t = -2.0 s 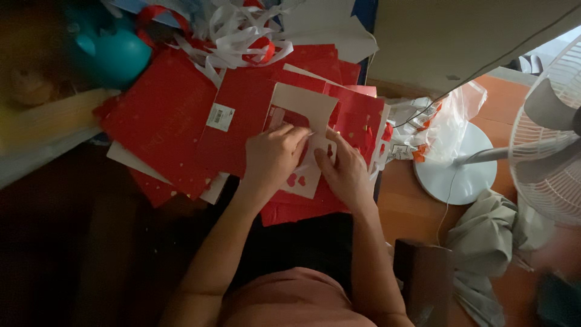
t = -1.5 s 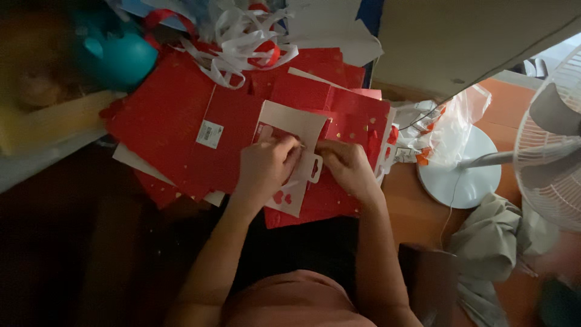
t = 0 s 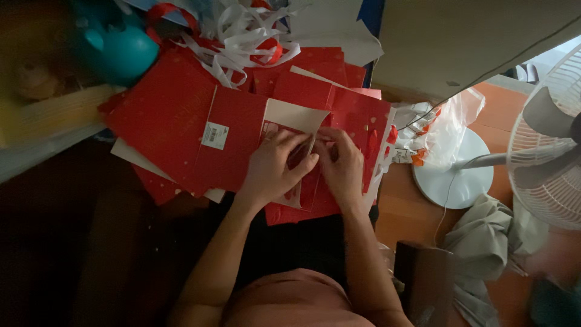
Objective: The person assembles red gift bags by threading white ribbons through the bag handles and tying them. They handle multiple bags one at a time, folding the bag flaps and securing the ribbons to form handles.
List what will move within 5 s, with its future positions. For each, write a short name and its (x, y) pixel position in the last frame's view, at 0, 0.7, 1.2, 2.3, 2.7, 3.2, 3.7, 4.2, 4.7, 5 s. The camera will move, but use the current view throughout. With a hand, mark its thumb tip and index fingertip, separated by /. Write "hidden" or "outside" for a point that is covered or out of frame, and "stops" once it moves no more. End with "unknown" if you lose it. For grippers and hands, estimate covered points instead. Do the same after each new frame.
white "Packed with Love" gift bag: (261, 145) (260, 145) (260, 144) (265, 130) (262, 136) (265, 138) (265, 160) (282, 134) stops
white ribbon: hidden hidden hidden (300, 146) (308, 138) (299, 147) hidden hidden hidden hidden
left hand: (315, 158)/(306, 136) (312, 156)/(306, 136) (313, 158)/(306, 135) (296, 158)/(286, 163) (281, 157)/(271, 157) (287, 159)/(277, 158) (298, 252)/(292, 210) (280, 144)/(278, 140) (234, 82)/(234, 74) (257, 71)/(242, 74)
right hand: (321, 142)/(325, 133) (318, 145)/(321, 136) (316, 143)/(319, 132) (315, 151)/(291, 143) (327, 173)/(321, 156) (331, 176)/(321, 162) (326, 174)/(329, 157) (374, 153)/(410, 130) (306, 157)/(310, 132) (306, 162)/(309, 139)

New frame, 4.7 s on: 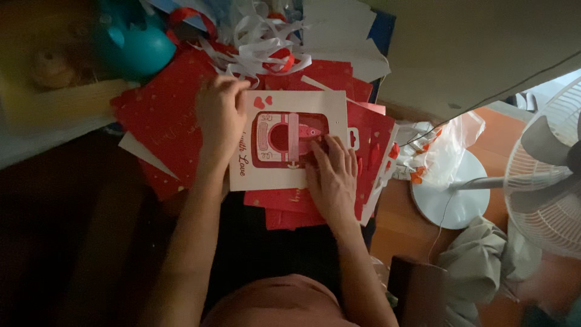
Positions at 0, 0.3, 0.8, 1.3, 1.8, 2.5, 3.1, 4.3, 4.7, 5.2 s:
white ribbon: hidden hidden (327, 137) (320, 147) (318, 147) (446, 208) (333, 153) (306, 147) (312, 151) (293, 147)
left hand: (246, 87)/(246, 80) (269, 79)/(254, 80) (321, 141)/(320, 139) (312, 150)/(312, 156) (291, 146)/(292, 137) (358, 170)/(335, 130) (322, 169)/(323, 148) (290, 136)/(292, 131) (317, 163)/(312, 161) (311, 154)/(308, 156)
right hand: (309, 165)/(315, 142) (309, 170)/(313, 148) (324, 170)/(327, 153) (354, 172)/(352, 163) (392, 171)/(387, 164) (560, 247)/(576, 244) (339, 164)/(341, 155) (332, 169)/(332, 161) (334, 170)/(334, 160) (335, 174)/(332, 161)

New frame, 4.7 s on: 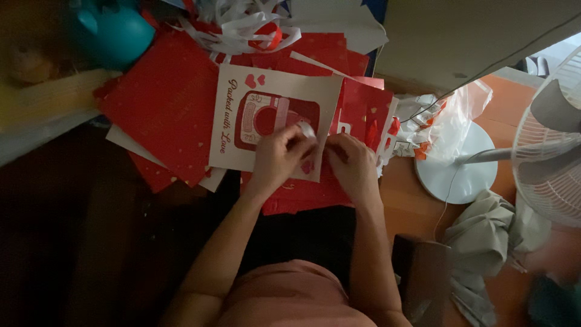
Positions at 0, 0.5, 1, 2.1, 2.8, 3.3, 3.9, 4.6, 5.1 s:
white ribbon: (307, 132) (287, 128) (284, 121) (271, 146) (319, 120) (311, 145) (290, 110) (309, 124) (300, 120)
left hand: (312, 144)/(307, 142) (305, 135)/(303, 137) (276, 114)/(280, 108) (238, 95)/(242, 94) (321, 118)/(318, 116) (317, 117)/(313, 117) (277, 111)/(280, 108) (300, 121)/(301, 124) (300, 139)/(305, 112)
right hand: (330, 151)/(330, 140) (331, 154)/(328, 141) (330, 153)/(327, 142) (330, 139)/(339, 116) (330, 143)/(340, 108) (335, 120)/(330, 109) (355, 118)/(354, 113) (366, 114)/(363, 113) (346, 125)/(348, 114)

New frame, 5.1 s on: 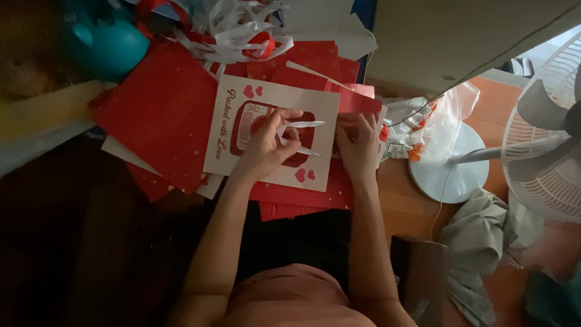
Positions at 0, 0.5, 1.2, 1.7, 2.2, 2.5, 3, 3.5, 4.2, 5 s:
white "Packed with Love" gift bag: (271, 133) (273, 132) (272, 133) (272, 132) (264, 131) (262, 148) (280, 138) (285, 133) (319, 125) (346, 141)
red gift bag with gold hearts: (156, 116) (156, 116) (156, 116) (156, 116) (156, 116) (156, 116) (156, 116) (156, 116) (155, 116) (228, 123)
white ribbon: (295, 125) (293, 124) (308, 133) (356, 123) (314, 128) hidden hidden hidden hidden hidden
left hand: (296, 144)/(299, 118) (296, 143)/(297, 122) (308, 145)/(298, 121) (337, 156)/(312, 124) (315, 138)/(307, 114) (310, 152)/(317, 128) (327, 158)/(330, 128) (309, 163)/(309, 156) (202, 155)/(197, 142) (290, 146)/(279, 146)
right hand: (340, 129)/(341, 119) (346, 131)/(344, 128) (365, 120)/(362, 113) (408, 118)/(404, 121) (346, 129)/(332, 124) (316, 141)/(296, 140) (329, 159)/(324, 135) (305, 144)/(303, 119) (307, 147)/(318, 117) (305, 98)/(304, 88)

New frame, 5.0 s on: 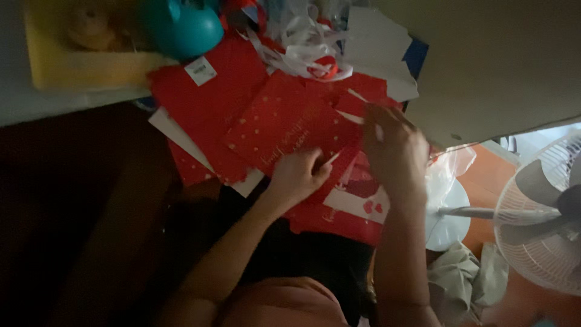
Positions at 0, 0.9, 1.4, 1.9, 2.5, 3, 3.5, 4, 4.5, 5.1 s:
red gift bag with gold hearts: (292, 130) (286, 128) (310, 139) (331, 140) (339, 143) (339, 142) (341, 142) (340, 143) (347, 144) (343, 142)
white ribbon: hidden (328, 80) (419, 142) (393, 149) (383, 156) (382, 157) (381, 156) (380, 157) (374, 159) (347, 163)
left hand: (330, 165)/(316, 161) (328, 153)/(308, 165) (335, 167)/(326, 167) (339, 174)/(341, 167) (339, 175)/(339, 163) (338, 177)/(340, 162) (345, 180)/(343, 168) (343, 176)/(343, 174) (321, 146)/(323, 149) (345, 183)/(345, 169)
right hand: (369, 127)/(367, 117) (348, 88)/(347, 81) (441, 154)/(443, 151) (362, 172)/(359, 167) (356, 178)/(357, 173) (353, 177)/(356, 174) (353, 182)/(354, 179) (357, 177)/(357, 174) (358, 184)/(362, 173) (360, 178)/(363, 171)

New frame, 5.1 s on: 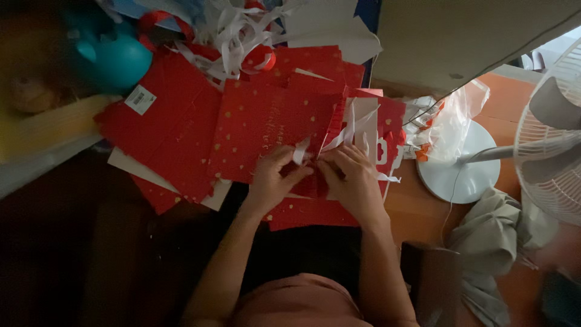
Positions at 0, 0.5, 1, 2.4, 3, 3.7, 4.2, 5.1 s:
red gift bag with gold hearts: (274, 136) (275, 138) (277, 138) (273, 137) (268, 146) (267, 150) stops
white ribbon: (307, 151) (286, 147) (273, 146) (312, 154) (309, 165) (304, 151) (300, 150) (300, 149)
left hand: (312, 171)/(310, 156) (300, 158)/(301, 151) (242, 135)/(250, 133) (319, 131)/(312, 129) (315, 136)/(314, 130) (302, 141)/(298, 138) (302, 132)/(300, 128) (280, 126)/(298, 133)
right hand: (322, 163)/(323, 155) (320, 165)/(322, 158) (324, 160)/(324, 156) (328, 156)/(340, 121) (326, 156)/(329, 130) (344, 133)/(343, 129) (331, 140)/(335, 119) (391, 129)/(380, 128)

